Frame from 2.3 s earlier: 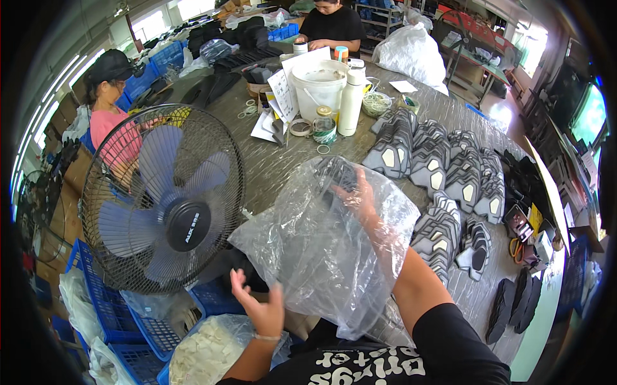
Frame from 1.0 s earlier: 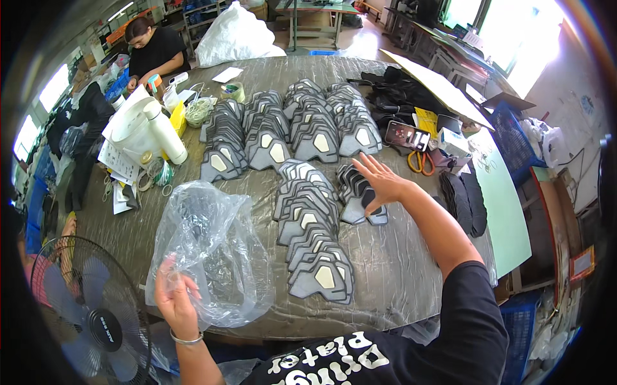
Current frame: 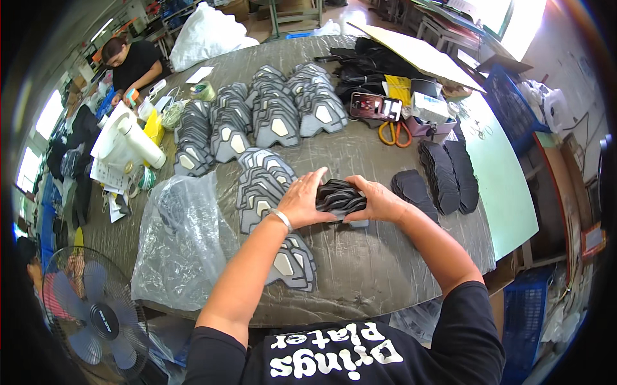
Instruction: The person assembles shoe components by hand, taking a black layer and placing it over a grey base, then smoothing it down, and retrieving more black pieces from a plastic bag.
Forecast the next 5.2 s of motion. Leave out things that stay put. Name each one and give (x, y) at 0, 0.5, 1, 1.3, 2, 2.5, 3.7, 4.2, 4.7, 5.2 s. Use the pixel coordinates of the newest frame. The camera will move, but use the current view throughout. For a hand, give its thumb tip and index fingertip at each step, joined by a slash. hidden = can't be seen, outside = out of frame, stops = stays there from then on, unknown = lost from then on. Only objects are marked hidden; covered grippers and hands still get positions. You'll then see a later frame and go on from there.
clear plastic bag: (181, 241) (181, 241) (181, 241) (169, 253) (158, 268) (159, 267) (160, 238) stops
stack of grey and black shoe pieces: (340, 198) (354, 205) (369, 202) (259, 259) (163, 226) (164, 216) hidden hidden hidden hidden
grey shoe base: (287, 267) (287, 267) (287, 267) (287, 267) (287, 267) (287, 267) (287, 267) (289, 253) (317, 267) (327, 242)
grey shoe base: hidden hidden hidden hidden hidden hidden hidden hidden (290, 251) (299, 235)
left hand: (332, 218)/(325, 170) (347, 226)/(339, 180) (348, 255)/(341, 226) (219, 279)/(208, 270) (195, 286)/(182, 268) (195, 313)/(170, 284) (171, 295)/(141, 300) (284, 211)/(260, 183) (323, 291)/(313, 255) (292, 234)/(253, 197)
right hand: (348, 223)/(345, 183) (346, 236)/(359, 165) (382, 207)/(390, 175) (276, 242)/(279, 206) (160, 225)/(170, 198) (169, 212)/(171, 176) (216, 238)/(210, 211) (297, 267)/(279, 249) (334, 283)/(330, 257) (327, 256)/(338, 219)

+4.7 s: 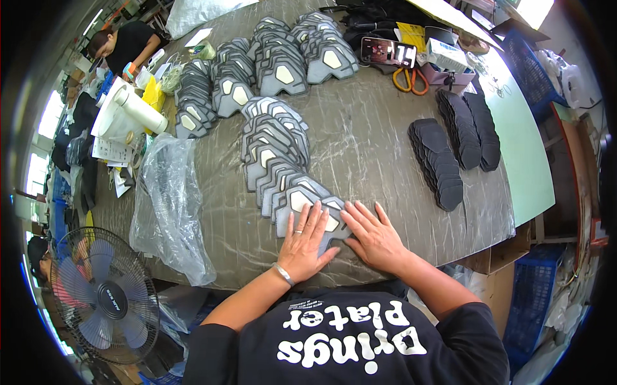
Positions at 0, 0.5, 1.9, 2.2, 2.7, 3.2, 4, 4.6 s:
grey shoe base: (331, 224) (340, 196) (367, 209) (358, 232) (359, 242) (363, 246) stops
grey shoe base: (301, 207) (310, 188) hidden (370, 216) (373, 223) stops
black patch: hidden hidden hidden hidden hidden (441, 143) (423, 218) (360, 243)
left hand: (337, 251)/(325, 211) (303, 187)/(260, 150) (341, 191)/(337, 158) (347, 234)/(351, 207) (351, 247)/(359, 221) (397, 209)/(404, 168) (373, 191)/(376, 173) (342, 259)/(343, 248)
right hand: (349, 242)/(344, 213) (341, 212)/(353, 171) (342, 238)/(352, 200) (348, 260)/(351, 233) (452, 199)/(462, 183) (435, 145)/(442, 142) (432, 219)/(441, 213) (376, 243)/(392, 222)

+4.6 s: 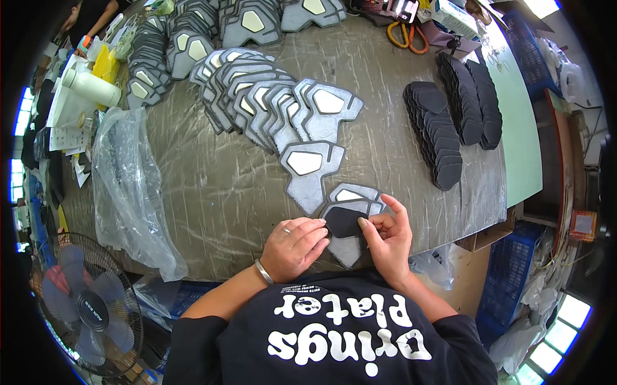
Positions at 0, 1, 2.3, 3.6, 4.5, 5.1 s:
grey shoe base: (345, 237) (347, 234) (346, 233) (223, 213) (218, 219) (218, 219)
grey shoe base: (355, 196) (355, 196) (355, 196) (355, 196) (349, 219) (351, 218)
black patch: (344, 222) (346, 219) (345, 217) (210, 206) stops
black patch: hidden hidden hidden (429, 95) (349, 208) (350, 205)
left hand: (323, 241)/(325, 230) (331, 243)/(342, 221) (328, 258)/(334, 224) (256, 213)/(247, 188) (328, 231)/(332, 215) (333, 232)/(341, 211)
right hand: (362, 223)/(380, 197) (359, 220)/(378, 194) (357, 228)/(367, 196) (426, 103)/(430, 105) (364, 216)/(368, 215) (362, 214)/(367, 214)

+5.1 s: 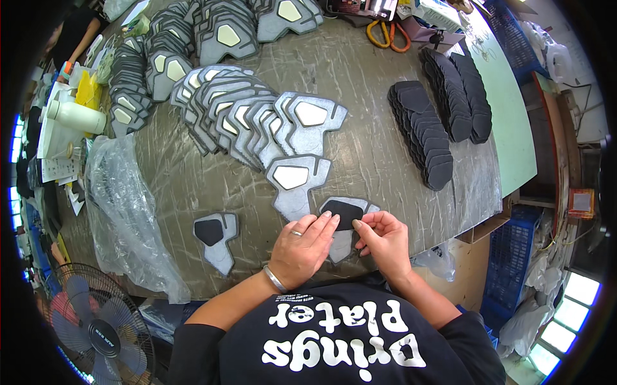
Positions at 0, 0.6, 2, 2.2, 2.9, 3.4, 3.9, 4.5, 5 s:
grey shoe base: (344, 226) (345, 225) (322, 255) (313, 258) (251, 251) (212, 243) stops
grey shoe base: (295, 183) (295, 183) (295, 183) (295, 183) (338, 199) (339, 224) (339, 226) (339, 226) (340, 232)
grey shoe base: (310, 120) (310, 120) (310, 120) (310, 120) (312, 122) (301, 177) hidden hidden (309, 181)
black patch: (342, 215) (344, 214) (322, 244) (312, 251) (243, 243) (204, 235) stops
black patch: hidden hidden hidden hidden hidden hidden (411, 94) (419, 109) (344, 221)
left hand: (328, 242)/(334, 221) (335, 243)/(345, 214) (325, 247)/(302, 210) (314, 249)/(304, 222) (311, 141)/(287, 97) (302, 185)/(287, 152) (394, 142)/(397, 101) (405, 128)/(397, 73) (314, 243)/(317, 229)
right hand: (355, 222)/(360, 221) (361, 232)/(376, 203) (338, 242)/(344, 221) (329, 246)/(331, 229) (366, 184)/(366, 177) (369, 191)/(368, 182) (414, 97)/(418, 91) (444, 122)/(447, 117) (361, 221)/(372, 202)

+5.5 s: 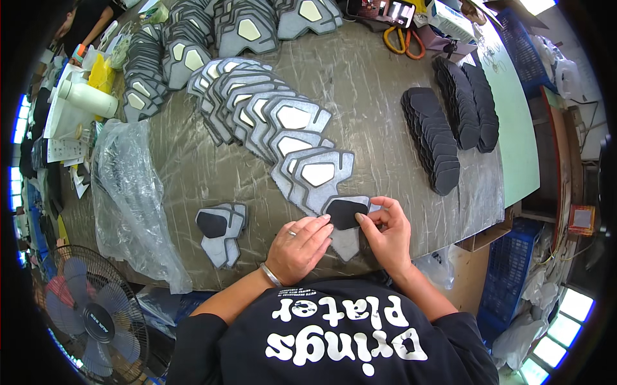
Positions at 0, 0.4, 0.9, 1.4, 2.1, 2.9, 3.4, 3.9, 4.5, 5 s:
grey shoe base: (346, 225) (349, 226) (348, 226) (344, 225) (345, 227) (227, 238) stops
grey shoe base: (321, 178) (321, 178) (321, 178) (321, 178) (321, 178) (332, 195) (353, 214) stops
grey shoe base: hidden hidden hidden hidden hidden (305, 184) (312, 183) (314, 182) stops
black patch: (345, 214) (346, 213) (347, 213) (341, 212) (344, 217) (222, 231) stops
black patch: hidden hidden hidden hidden hidden hidden hidden (420, 100) (398, 127) (375, 206)
left hand: (325, 242)/(330, 227) (333, 239)/(339, 217) (336, 230)/(341, 208) (327, 254)/(332, 219) (327, 248)/(327, 213) (297, 210)/(293, 177) (318, 233)/(314, 201) (326, 223)/(326, 196) (329, 229)/(332, 204) (336, 237)/(340, 218)
right hand: (359, 217)/(371, 203) (357, 218)/(369, 202) (356, 227)/(369, 203) (343, 259)/(342, 219) (348, 224)/(355, 197) (364, 181)/(361, 167) (399, 161)/(403, 152) (426, 105)/(429, 102) (418, 132)/(421, 128) (391, 205)/(405, 172)

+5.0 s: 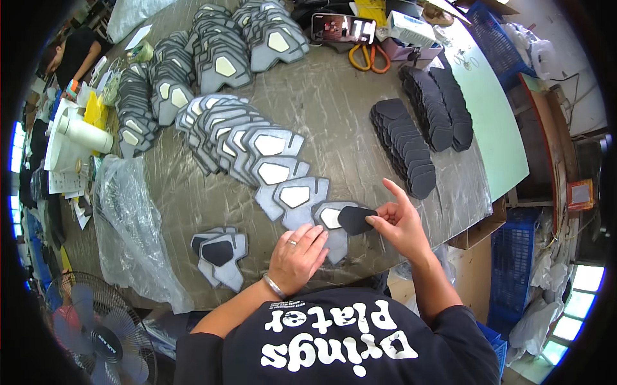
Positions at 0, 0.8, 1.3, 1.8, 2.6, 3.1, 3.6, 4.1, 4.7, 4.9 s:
grey shoe base: (335, 227) (336, 233) (339, 232) (339, 233) (332, 239) (227, 257) (224, 261) stops
grey shoe base: (297, 201) (297, 201) (297, 201) (297, 201) (297, 201) (301, 209) (326, 232) stops
black patch: (356, 219) (336, 221) (337, 221) (338, 220) (330, 229) (221, 250) (218, 255) stops
black patch: hidden hidden hidden hidden hidden hidden (387, 116) (394, 104) (320, 221) (319, 239)
left hand: (323, 252)/(325, 234) (324, 252)/(328, 230) (328, 244)/(334, 221) (327, 246)/(331, 220) (320, 249)/(314, 220) (223, 256)/(205, 235) (329, 246)/(329, 218) (332, 244)/(331, 221) (306, 228)/(309, 229) (303, 237)/(305, 238)
right hand: (371, 216)/(382, 184) (348, 221)/(364, 185) (349, 221)/(363, 190) (337, 265)/(338, 224) (334, 230)/(340, 209) (321, 197)/(324, 175) (376, 131)/(383, 121) (400, 94)/(401, 100) (323, 249)/(325, 237) (337, 224)/(347, 215)

